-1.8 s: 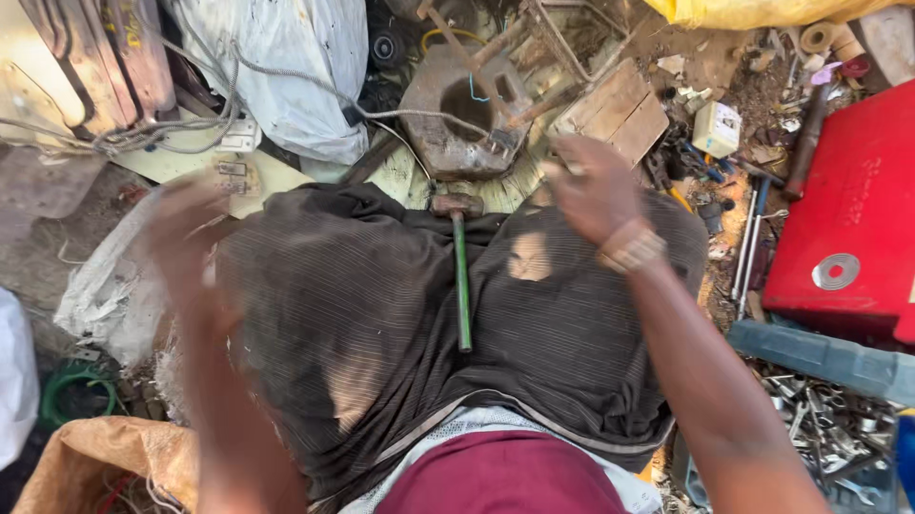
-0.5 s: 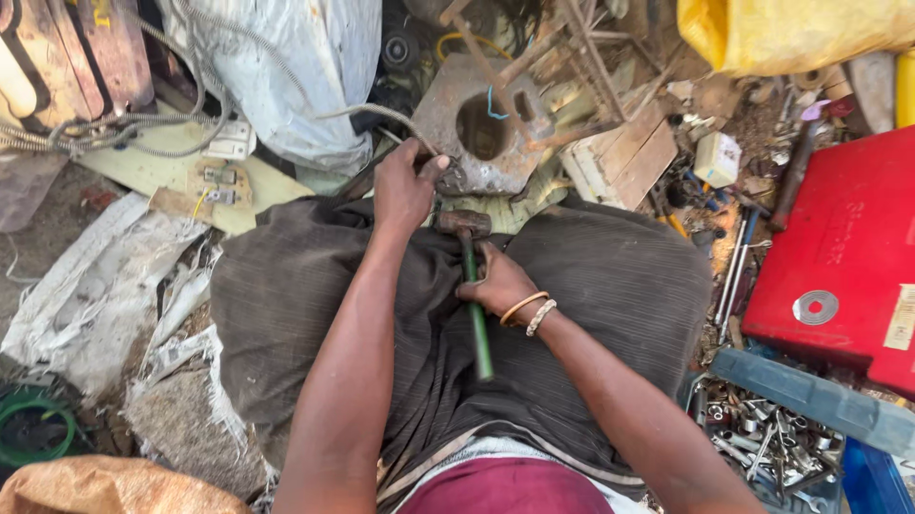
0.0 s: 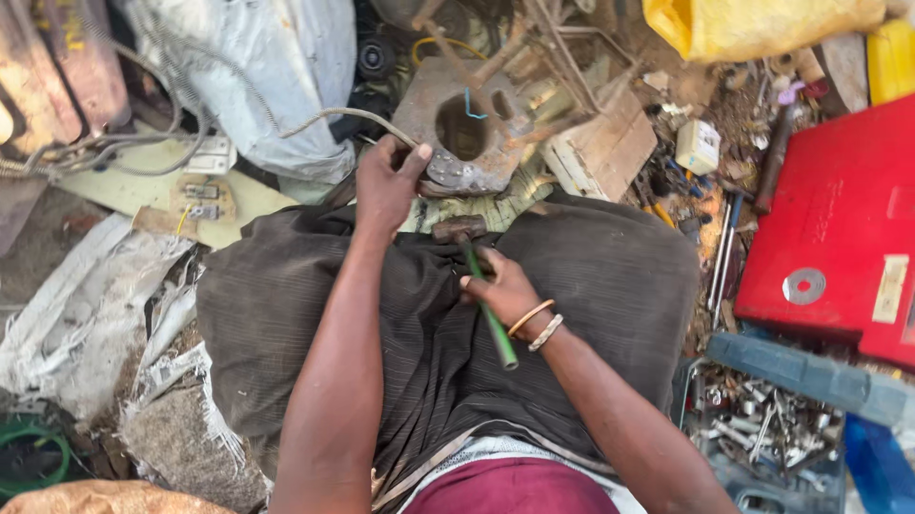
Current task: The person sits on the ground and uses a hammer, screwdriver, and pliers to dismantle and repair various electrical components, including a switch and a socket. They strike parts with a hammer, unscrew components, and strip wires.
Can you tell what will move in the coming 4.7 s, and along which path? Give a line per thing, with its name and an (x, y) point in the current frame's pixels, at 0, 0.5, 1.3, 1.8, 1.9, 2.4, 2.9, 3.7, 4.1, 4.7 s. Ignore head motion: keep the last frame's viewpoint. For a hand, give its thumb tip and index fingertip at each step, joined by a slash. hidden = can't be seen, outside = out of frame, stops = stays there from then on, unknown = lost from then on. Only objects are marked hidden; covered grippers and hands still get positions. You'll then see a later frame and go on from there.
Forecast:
black electrical plug with braided cord: (445, 171) (446, 189) (418, 183) (399, 179) (403, 168) (399, 162) (189, 198) (323, 146) (248, 150) (257, 182)
left hand: (431, 145)/(427, 151) (411, 147)/(416, 152) (371, 127)/(402, 141) (357, 128)/(392, 149) (357, 119)/(396, 140) (349, 110)/(396, 127) (94, 180)/(144, 153) (269, 87)/(304, 105) (192, 118)/(215, 108) (208, 126)/(229, 117)
right hand: (462, 278)/(464, 253) (670, 325)/(669, 318) (651, 334)/(662, 308) (533, 228)/(548, 207) (521, 257)/(528, 247) (492, 395)/(517, 374) (429, 276)/(435, 247) (461, 289)/(475, 285) (476, 421)/(464, 377) (594, 283)/(620, 275)

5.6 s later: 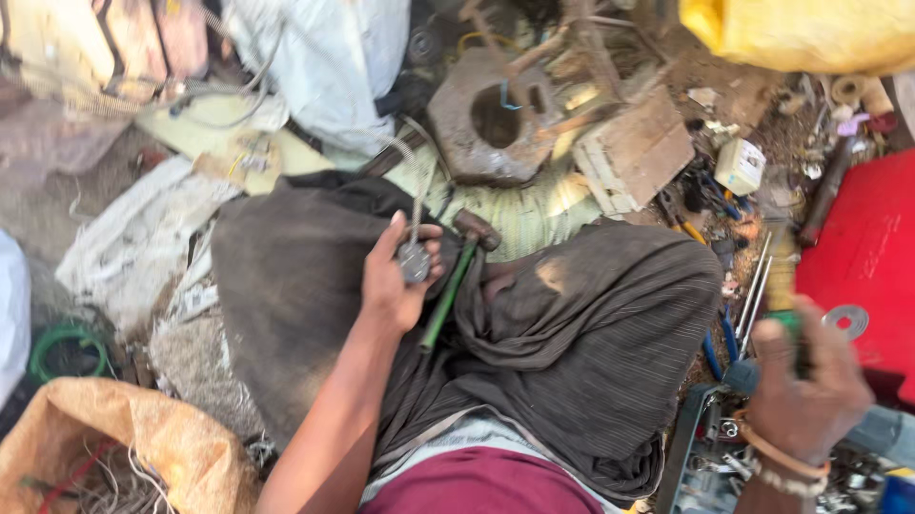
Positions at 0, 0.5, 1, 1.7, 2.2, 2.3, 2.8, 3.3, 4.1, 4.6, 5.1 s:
green and yellow screwdriver: (782, 300) (510, 298) (498, 271) (487, 257) (493, 258) (488, 254) (486, 252) (474, 237) (461, 231) (453, 229) (491, 225)
left hand: (398, 221)/(432, 230) (407, 224)/(425, 240) (414, 219)/(429, 237) (420, 219)/(435, 237) (414, 223)/(436, 247) (414, 224)/(435, 248) (413, 222)/(432, 244) (411, 223)/(430, 241) (408, 220)/(427, 236) (410, 220)/(429, 237) (401, 218)/(424, 231)
right hand: (754, 331)/(778, 314) (526, 319)/(530, 288) (517, 295)/(513, 267) (508, 283)/(491, 262) (503, 268)/(511, 251) (508, 274)/(500, 248) (514, 273)/(494, 243) (479, 249)/(482, 215) (484, 244)/(508, 223) (470, 244)/(479, 215) (520, 226)/(544, 199)

